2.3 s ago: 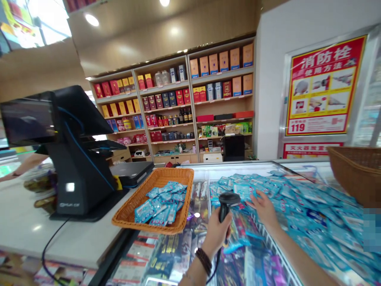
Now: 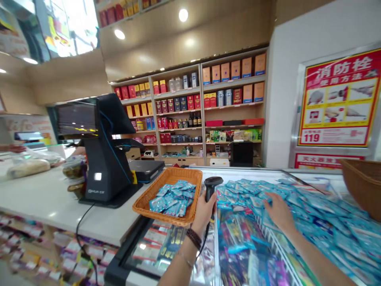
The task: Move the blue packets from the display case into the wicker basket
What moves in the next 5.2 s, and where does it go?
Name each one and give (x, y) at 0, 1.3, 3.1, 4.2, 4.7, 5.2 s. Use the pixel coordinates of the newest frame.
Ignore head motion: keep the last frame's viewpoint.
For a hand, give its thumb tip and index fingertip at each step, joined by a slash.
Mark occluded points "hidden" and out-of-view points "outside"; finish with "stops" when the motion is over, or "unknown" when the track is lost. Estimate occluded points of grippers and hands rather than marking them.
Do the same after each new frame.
black handheld barcode scanner: (211, 186) (224, 199) (153, 188) (220, 192) (224, 199) (230, 201)
blue packet: hidden hidden hidden (250, 209) (247, 195) (248, 193)
left hand: (220, 189)/(213, 199) (232, 204)/(225, 214) (163, 184)/(156, 199) (228, 195)/(222, 204) (233, 204)/(226, 214) (237, 208)/(229, 217)
right hand: (261, 199)/(259, 197) (246, 197)/(254, 208) unknown

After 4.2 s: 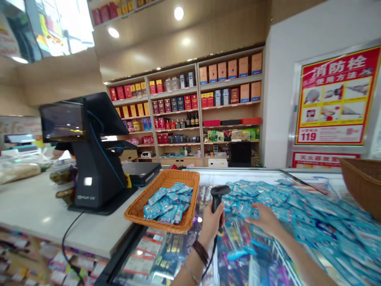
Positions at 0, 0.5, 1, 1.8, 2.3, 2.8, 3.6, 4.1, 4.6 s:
black handheld barcode scanner: (218, 195) (223, 203) (228, 205) (229, 207) (232, 209) (211, 195) (145, 195) (192, 188) (227, 202)
blue packet: (249, 212) (246, 197) (247, 195) (245, 196) (246, 197) (238, 195) (176, 189) hidden hidden
left hand: (226, 200)/(220, 209) (232, 209)/(225, 219) (236, 213)/(228, 222) (237, 215)/(230, 221) (239, 218)/(232, 223) (218, 199)/(213, 208) (153, 194)/(149, 207) (199, 191)/(194, 203) (235, 207)/(228, 216)
right hand: (246, 216)/(249, 209) (249, 198)/(250, 201) (248, 195)/(253, 200) (246, 198)/(252, 201) (248, 200)/(253, 201) (241, 195)/(245, 197) (178, 188)/(182, 183) (239, 190)/(243, 191) (253, 212)/(259, 204)

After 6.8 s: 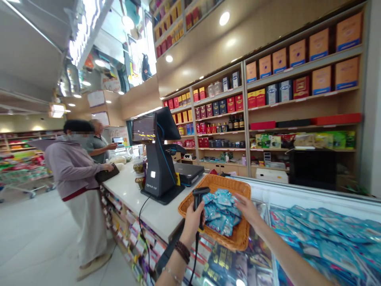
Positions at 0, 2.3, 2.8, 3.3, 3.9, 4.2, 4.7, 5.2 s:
black handheld barcode scanner: (199, 195) (323, 256) (325, 257) (279, 213) (202, 196) (205, 197) (271, 210) (295, 233)
blue packet: hidden (360, 250) (340, 242) (322, 234) (220, 197) (226, 199) hidden hidden
left hand: (208, 195)/(201, 208) (350, 281)/(322, 276) (352, 285)/(322, 277) (296, 223)/(280, 231) (214, 196)/(203, 208) (216, 198)/(207, 209) (288, 221)/(273, 229) (318, 247)/(298, 255)
right hand: (232, 201)/(235, 197) (376, 252)/(375, 247) unknown

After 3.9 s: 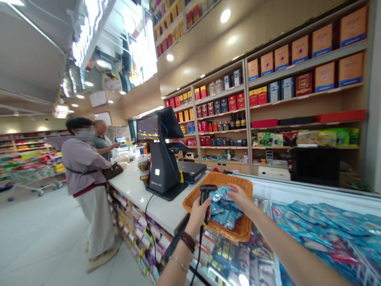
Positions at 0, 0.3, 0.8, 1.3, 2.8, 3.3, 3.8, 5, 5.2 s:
black handheld barcode scanner: (206, 192) (209, 193) (271, 204) (295, 225) (305, 230) (267, 203) (204, 192) (292, 215) (291, 222)
blue packet: hidden hidden hidden hidden (346, 235) (316, 226) (235, 193) hidden hidden
left hand: (217, 192)/(207, 203) (219, 194)/(210, 204) (288, 213)/(274, 222) (316, 237)/(298, 246) (319, 242)/(308, 252) (279, 210)/(270, 220) (214, 194)/(205, 205) (313, 225)/(296, 233) (309, 229)/(296, 239)
right hand: (224, 191)/(228, 187) (238, 195)/(241, 191) (378, 238)/(380, 233) (378, 246)/outside (353, 235)/(357, 238) (318, 221)/(324, 221) (233, 193)/(237, 192) (348, 253)/(341, 253) (342, 245)/(338, 243)

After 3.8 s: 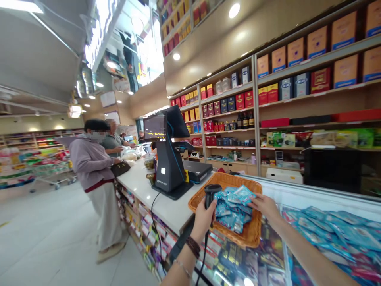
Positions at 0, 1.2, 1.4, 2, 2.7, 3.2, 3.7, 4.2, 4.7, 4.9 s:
black handheld barcode scanner: (211, 193) (308, 223) (306, 229) (307, 232) (320, 238) (321, 240) (248, 196) (207, 194) (248, 197) (278, 205)
blue packet: hidden hidden hidden outside (379, 253) outside (308, 218) (232, 195) hidden hidden
left hand: (221, 195)/(212, 206) (333, 235)/(311, 242) (328, 239)/(312, 249) (325, 242)/(311, 252) (337, 253)/(323, 262) (340, 255)/(324, 263) (261, 201)/(253, 210) (217, 194)/(209, 206) (261, 202)/(250, 212) (298, 213)/(280, 223)
right hand: (241, 195)/(245, 194) (374, 268)/(365, 267) (366, 259)/(361, 256) outside outside outside (313, 213)/(322, 208) (234, 191)/(236, 189) (326, 219)/(325, 216) outside

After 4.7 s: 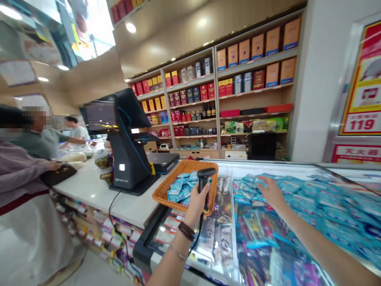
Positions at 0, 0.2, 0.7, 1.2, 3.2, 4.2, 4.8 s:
black handheld barcode scanner: (204, 177) (225, 179) (241, 191) (250, 193) hidden (246, 190) (254, 195)
left hand: (213, 179)/(206, 190) (237, 182)/(227, 192) (253, 195)/(244, 205) (260, 200)/(251, 207) unknown
right hand: (255, 182)/(255, 179) (279, 187)/(280, 186) (267, 190)/(274, 194) (271, 186)/(274, 190) (218, 174)/(222, 173) (278, 194)/(280, 194) (277, 192)/(279, 196)

